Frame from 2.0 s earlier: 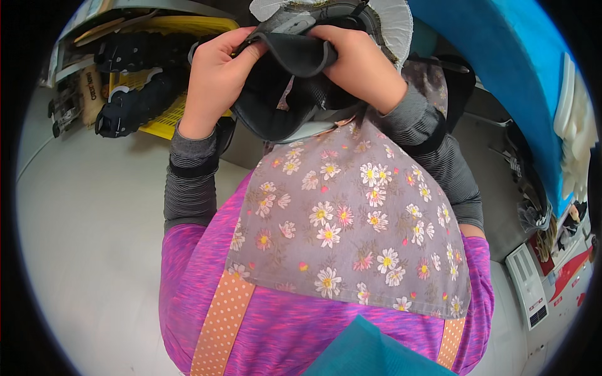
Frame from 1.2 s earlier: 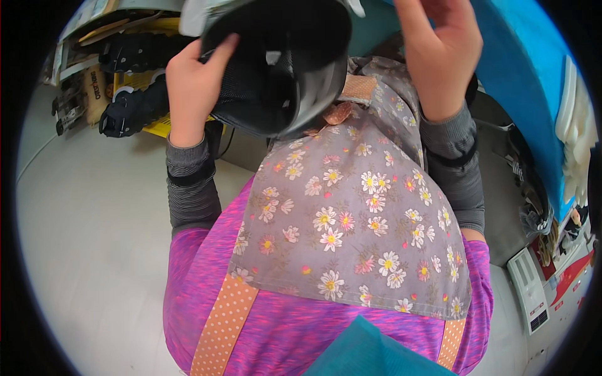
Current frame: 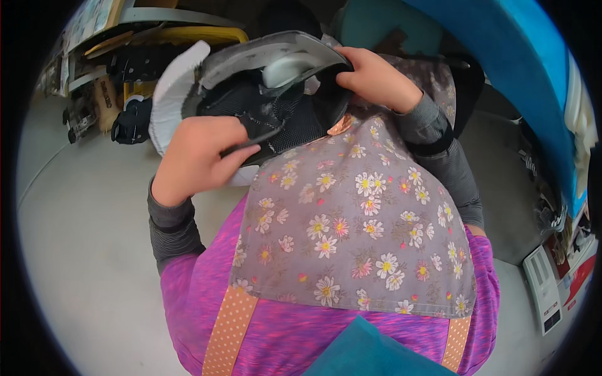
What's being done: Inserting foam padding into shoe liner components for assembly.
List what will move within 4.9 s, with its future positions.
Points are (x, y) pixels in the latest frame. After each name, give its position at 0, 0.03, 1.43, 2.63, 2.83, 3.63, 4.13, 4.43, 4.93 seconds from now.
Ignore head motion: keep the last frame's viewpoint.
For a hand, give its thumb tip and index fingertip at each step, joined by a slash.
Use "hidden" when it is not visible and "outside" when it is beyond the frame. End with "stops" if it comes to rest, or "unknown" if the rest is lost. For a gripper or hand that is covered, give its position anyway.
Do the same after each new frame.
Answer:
black shoe liner with white trim: (259, 99) (261, 100) (275, 71) (274, 58) (271, 59) (289, 57) (301, 60) stops
left hand: (254, 148)/(235, 142) (254, 140)/(234, 138) (319, 59)/(313, 53) (318, 43)/(315, 38) (318, 41)/(312, 34) (276, 54)/(280, 36) (326, 63)/(319, 41) (323, 73)/(322, 54) (323, 73)/(326, 58)
right hand: (338, 77)/(325, 60) (338, 77)/(324, 57) (343, 71)/(344, 60) (332, 50)/(330, 32) (331, 53)/(329, 39) (346, 39)/(351, 30) (359, 40)/(363, 35) stops

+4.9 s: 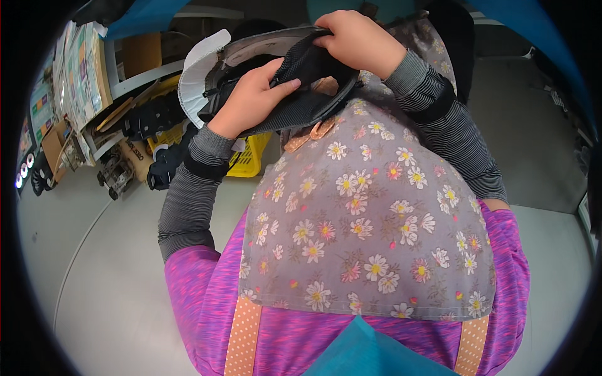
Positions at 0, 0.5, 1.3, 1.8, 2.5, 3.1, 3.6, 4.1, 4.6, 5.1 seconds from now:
black shoe liner with white trim: (270, 77) (271, 76) (274, 79) (275, 82) (277, 81) (280, 84) (279, 80) (276, 73) (281, 73) (292, 66)
left hand: (297, 82)/(297, 66) (290, 72)/(282, 60) (278, 54)/(270, 45) (282, 57)/(277, 52) (281, 43)/(279, 34) (288, 56)/(289, 48) (286, 42)/(263, 37) (279, 32)/(266, 31) (297, 48)/(288, 39) (295, 52)/(294, 44)
right hand: (318, 37)/(320, 25) (321, 40)/(326, 32) (319, 45)/(319, 31) (320, 43)/(321, 33) (322, 47)/(316, 35) (307, 46)/(296, 31) (320, 42)/(311, 31) (322, 38)/(306, 27) (327, 31)/(317, 19) (320, 39)/(309, 32)

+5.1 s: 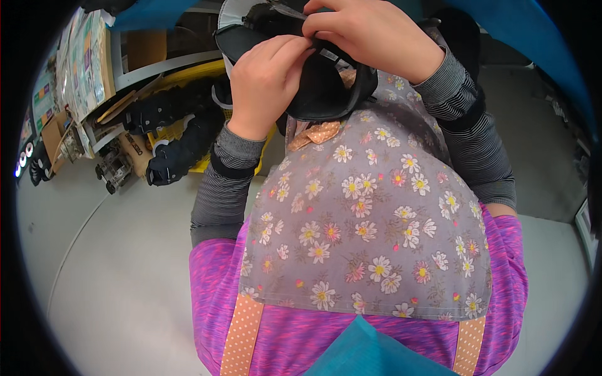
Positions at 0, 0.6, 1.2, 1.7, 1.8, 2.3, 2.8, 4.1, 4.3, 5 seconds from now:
black shoe liner with white trim: (303, 64) (296, 66) (299, 64) (297, 64) (299, 65) (297, 65) (296, 67) (281, 56) (273, 51) (186, 29)
left hand: (306, 50)/(306, 42) (300, 47)/(298, 40) (304, 50)/(303, 44) (303, 42)/(299, 38) (305, 38)/(300, 34) (304, 30)/(300, 24) (308, 21)/(297, 14) (229, 13)/outside (200, 10)/outside (249, 3)/outside
right hand: (333, 39)/(324, 31) (326, 39)/(322, 27) (327, 44)/(324, 35) (344, 31)/(330, 6) (348, 32)/(328, 3) (347, 38)/(320, 16) (338, 34)/(322, 20) (303, 6)/outside (308, 1)/outside outside

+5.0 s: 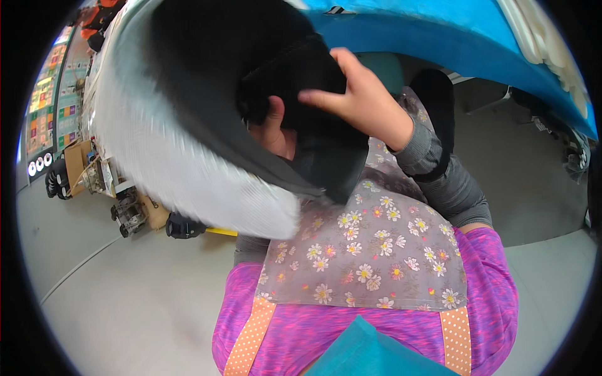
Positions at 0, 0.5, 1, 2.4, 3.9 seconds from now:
black shoe liner with white trim: (230, 108) (202, 142) (198, 175) (212, 191) (288, 228)
left hand: (275, 96)/(276, 70) (225, 93)/(264, 77) (210, 114)/(243, 83) (254, 112)/(260, 91) (235, 118)/(261, 95)
right hand: (305, 95)/(317, 72) (328, 148)/(328, 129) (300, 129)/(315, 106) (299, 115)/(311, 100) (288, 132)/(304, 95)

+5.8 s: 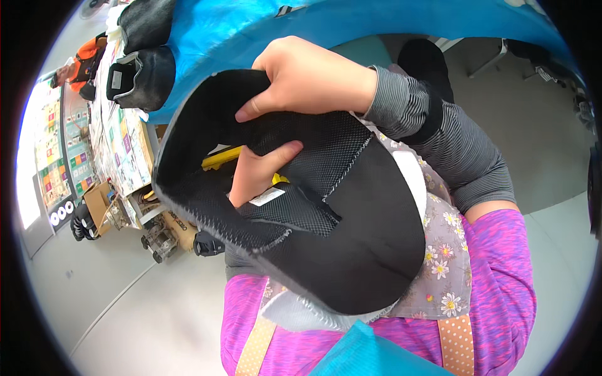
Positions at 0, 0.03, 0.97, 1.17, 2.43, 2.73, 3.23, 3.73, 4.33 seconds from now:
black shoe liner with white trim: (292, 197) (292, 195) (308, 180) (320, 138) (327, 103) (285, 157) (267, 174) (293, 193) (290, 184)
left hand: (294, 142)/(290, 115) (296, 141)/(291, 115) (277, 131)/(277, 111) (282, 150)/(274, 114) (312, 176)/(277, 148) (304, 214)/(267, 195) (312, 256)/(257, 231) (303, 260)/(272, 234) (279, 232)/(255, 201)
right hand: (244, 118)/(282, 89) (242, 117)/(283, 89) (278, 108)/(281, 72) (275, 85)/(265, 70) (328, 162)/(309, 147) (402, 182)/(387, 163) (348, 234)/(287, 198) (342, 241)/(338, 212) (370, 216)/(345, 176)

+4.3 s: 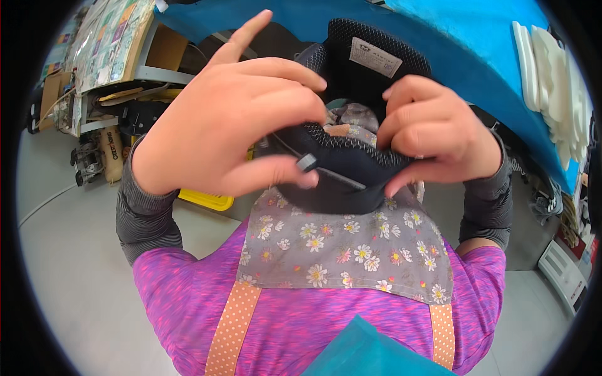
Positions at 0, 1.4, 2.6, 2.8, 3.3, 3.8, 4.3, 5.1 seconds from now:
black shoe liner with white trim: (348, 127) (340, 143) (328, 142) (325, 139) (329, 135) (336, 132) (332, 132) (344, 127)
left hand: (298, 174)/(302, 125) (328, 169)/(332, 149) (313, 158)/(296, 133) (302, 151)/(291, 122) (333, 130)/(317, 125) (347, 144)/(325, 135) (330, 122)/(312, 123) (307, 105)/(292, 121)
right hand: (398, 190)/(405, 145) (351, 179)/(365, 151) (344, 168)/(363, 153) (353, 175)/(362, 151) (335, 180)/(352, 163) (336, 174)/(356, 155) (344, 171)/(355, 148) (313, 186)/(349, 162)

